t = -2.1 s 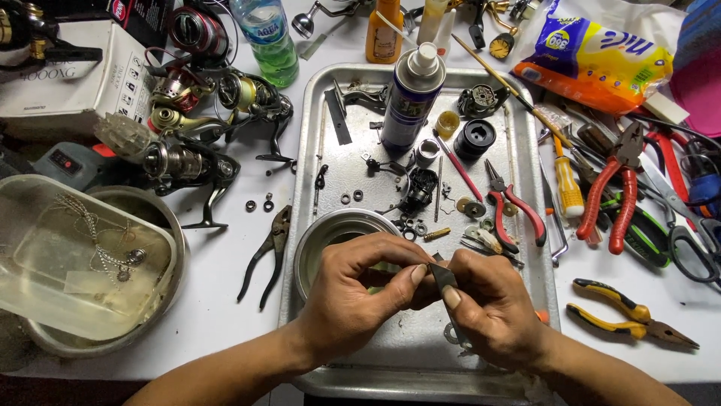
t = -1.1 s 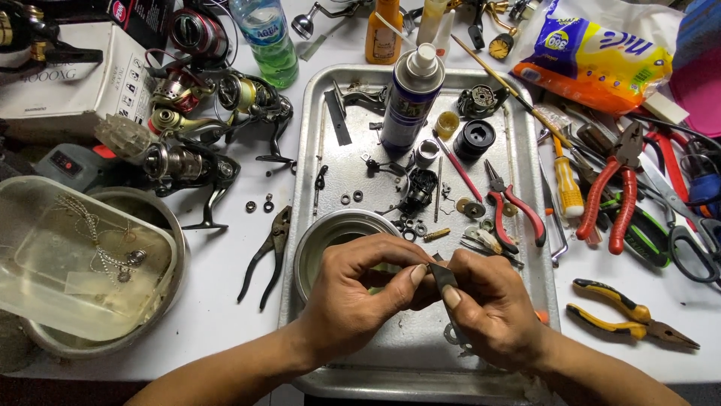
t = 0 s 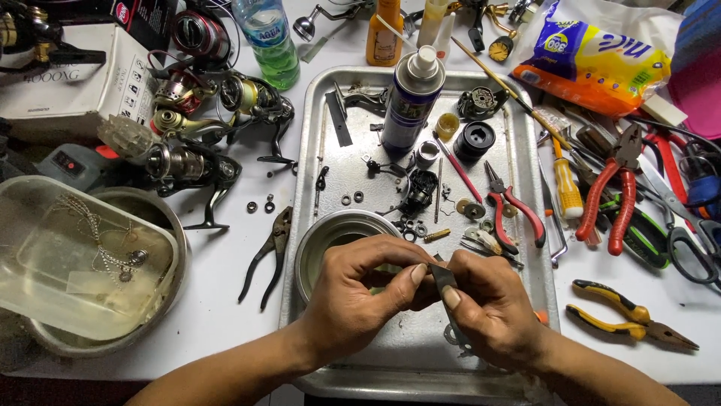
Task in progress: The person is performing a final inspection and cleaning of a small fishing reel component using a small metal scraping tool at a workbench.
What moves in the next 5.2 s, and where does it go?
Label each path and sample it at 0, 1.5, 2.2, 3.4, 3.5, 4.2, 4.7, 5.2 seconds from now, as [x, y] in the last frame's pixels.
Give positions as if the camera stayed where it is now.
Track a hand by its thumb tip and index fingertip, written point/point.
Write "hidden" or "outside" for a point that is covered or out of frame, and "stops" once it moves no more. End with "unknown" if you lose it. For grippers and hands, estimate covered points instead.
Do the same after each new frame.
flat metal cutter blade: [445, 280] [444, 282] [449, 280] [503, 297] [505, 296] [485, 294] [484, 293] [483, 289]
left hand: [422, 272]/[430, 271] [422, 269]/[433, 270] [423, 274]/[432, 272] [419, 268]/[429, 266] [398, 243]/[408, 257] [340, 243]/[335, 225] [335, 249]/[324, 236] [360, 256]/[347, 251]
right hand: [447, 289]/[463, 299] [446, 292]/[467, 302] [450, 289]/[469, 299] [505, 281]/[508, 290] [509, 280]/[507, 287] [486, 277]/[475, 286] [481, 278]/[474, 286] [480, 275]/[466, 276]

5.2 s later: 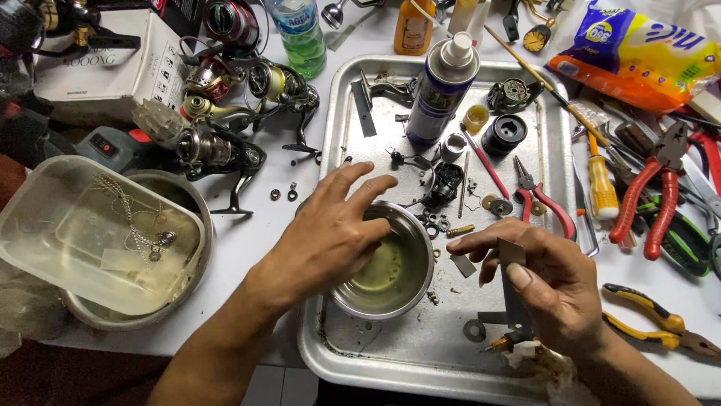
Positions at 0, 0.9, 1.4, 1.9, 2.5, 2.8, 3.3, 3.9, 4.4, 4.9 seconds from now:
flat metal cutter blade: [514, 285] [515, 288] [518, 291] [519, 291] [509, 304] [506, 304] [514, 305] [467, 286] stops
left hand: [383, 247]/[371, 241] [394, 257]/[383, 262] [398, 253]/[383, 258] [404, 249]/[387, 253] [438, 261]/[432, 251] [436, 260]/[440, 248] [428, 254]/[433, 245] [441, 262]/[440, 268] [443, 263]/[446, 266] [450, 271]/[455, 265]
right hand: [512, 271]/[495, 271] [514, 269]/[498, 273] [517, 271]/[495, 275] [517, 270]/[500, 277] [496, 277]/[502, 285] [492, 280]/[490, 288] [502, 280]/[509, 285] [472, 295]/[479, 307] [472, 291]/[476, 305] [476, 291]/[473, 306]

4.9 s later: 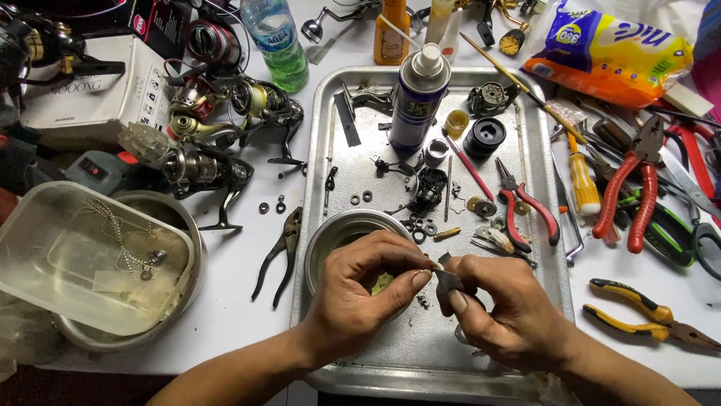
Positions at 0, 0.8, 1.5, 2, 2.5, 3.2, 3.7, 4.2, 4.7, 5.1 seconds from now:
right hand: [454, 294]/[454, 309] [453, 289]/[442, 307] [452, 292]/[432, 309] [454, 292]/[434, 309] [450, 290]/[443, 310] [446, 290]/[434, 306] [447, 292]/[435, 305] [449, 292]/[438, 307] [448, 293]/[432, 306] [448, 294]/[428, 305]

